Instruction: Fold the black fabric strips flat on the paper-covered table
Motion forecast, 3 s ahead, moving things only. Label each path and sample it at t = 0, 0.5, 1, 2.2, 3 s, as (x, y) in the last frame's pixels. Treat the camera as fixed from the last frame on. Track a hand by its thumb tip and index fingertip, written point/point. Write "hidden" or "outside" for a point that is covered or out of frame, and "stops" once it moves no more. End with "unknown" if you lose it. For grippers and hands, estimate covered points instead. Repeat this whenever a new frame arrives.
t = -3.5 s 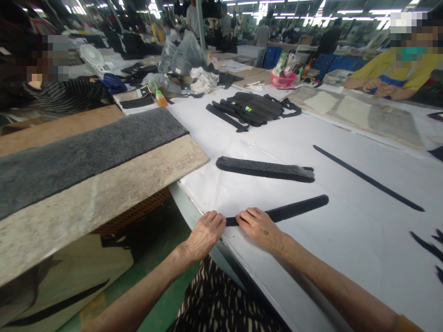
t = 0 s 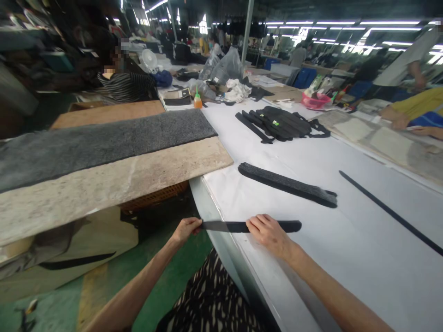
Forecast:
black fabric strip: (248, 227) (241, 226) (230, 227) (217, 230) (206, 236)
left hand: (204, 221)/(200, 229) (199, 224)/(195, 231) (190, 221)/(188, 228) (212, 228)/(203, 236) (204, 233)/(195, 243)
right hand: (255, 225)/(247, 225) (258, 222)/(250, 221) (237, 224)/(235, 228) (248, 224)/(244, 227) (253, 227)/(249, 229)

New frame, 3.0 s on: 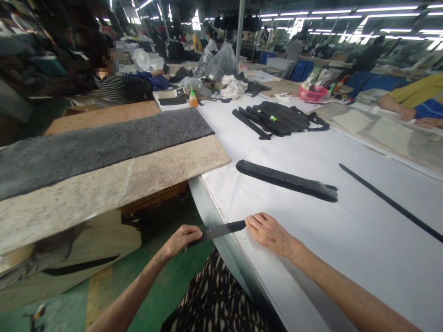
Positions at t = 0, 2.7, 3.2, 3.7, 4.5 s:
black fabric strip: (206, 236) outside hidden hidden hidden
right hand: (253, 225)/(250, 227) outside outside (271, 187)/(269, 182) (272, 193)/(269, 197)

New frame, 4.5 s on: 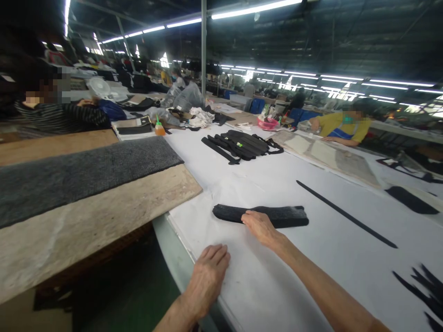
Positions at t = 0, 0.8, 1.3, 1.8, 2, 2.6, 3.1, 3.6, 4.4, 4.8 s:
black fabric strip: (260, 213) (261, 222) (345, 216) (321, 227) (309, 232) (270, 255) stops
left hand: (224, 261)/(231, 258) (224, 247)/(235, 234) (222, 231)/(237, 221) (227, 224)/(240, 214) (237, 234)/(244, 230) (223, 254)/(225, 245) (211, 260)/(221, 256) (209, 264)/(217, 264) (207, 272)/(218, 265) (198, 274)/(211, 264)
right hand: (249, 221)/(247, 226) (246, 223)/(241, 227) (364, 212)/(372, 219) unknown

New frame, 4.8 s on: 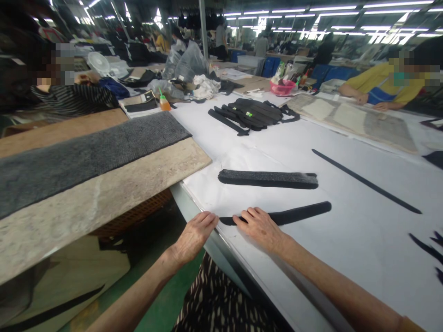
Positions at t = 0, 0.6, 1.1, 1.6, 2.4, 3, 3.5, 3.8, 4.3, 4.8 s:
black fabric strip: (276, 218) (264, 220) (259, 219) (242, 229) (217, 238) (216, 238) (209, 243) (207, 245) (205, 246) (194, 255)
left hand: (210, 228)/(221, 221) (205, 220)/(205, 231) (202, 225)/(202, 235) (192, 233)/(191, 242) (180, 246)/(175, 254) (219, 237)/(216, 247) (212, 239)/(202, 251) (208, 242)/(198, 255) (204, 244)/(194, 258) (195, 251)/(184, 266)
right hand: (246, 222)/(236, 218) (227, 227)/(220, 224) (240, 222)/(234, 223) (252, 224)/(244, 224) (238, 229)/(236, 234) (239, 229)/(237, 232) (235, 231)/(235, 235) (239, 230)/(239, 235) (240, 232)/(239, 235) (253, 227)/(248, 233)

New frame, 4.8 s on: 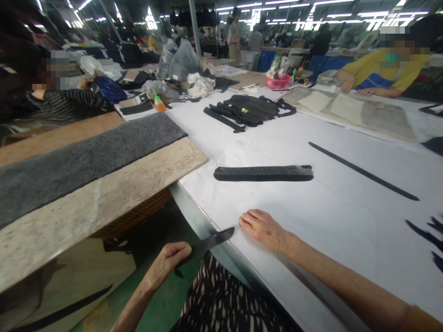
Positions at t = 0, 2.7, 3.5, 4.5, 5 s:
black fabric strip: hidden hidden hidden (261, 179) (277, 172)
left hand: (195, 247)/(185, 262) (258, 254)/(267, 228) (275, 258)/(272, 235) (233, 203)/(241, 195) (227, 198)/(238, 189)
right hand: (250, 222)/(246, 228) outside (242, 183)/(237, 183) (242, 187)/(240, 192) (288, 163)/(287, 164)

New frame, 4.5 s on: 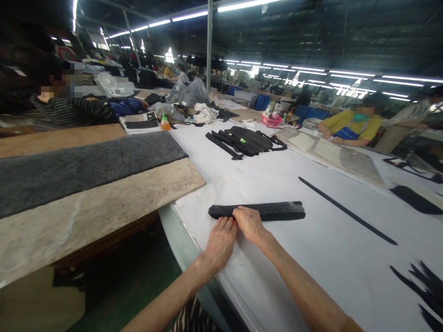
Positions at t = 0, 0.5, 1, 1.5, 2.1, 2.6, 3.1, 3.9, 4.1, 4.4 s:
black fabric strip: (258, 209) (273, 204) (416, 237) (350, 239) (271, 241) stops
left hand: (229, 234)/(237, 225) (223, 227)/(234, 217) (239, 213)/(240, 205) (239, 212)/(241, 203) (234, 229)/(231, 232) (218, 247)/(230, 229) (217, 241)/(224, 244) (214, 253)/(220, 251) (215, 253)/(221, 249) (214, 252)/(223, 246)
right hand: (239, 216)/(236, 221) (284, 196)/(282, 197) outside unknown

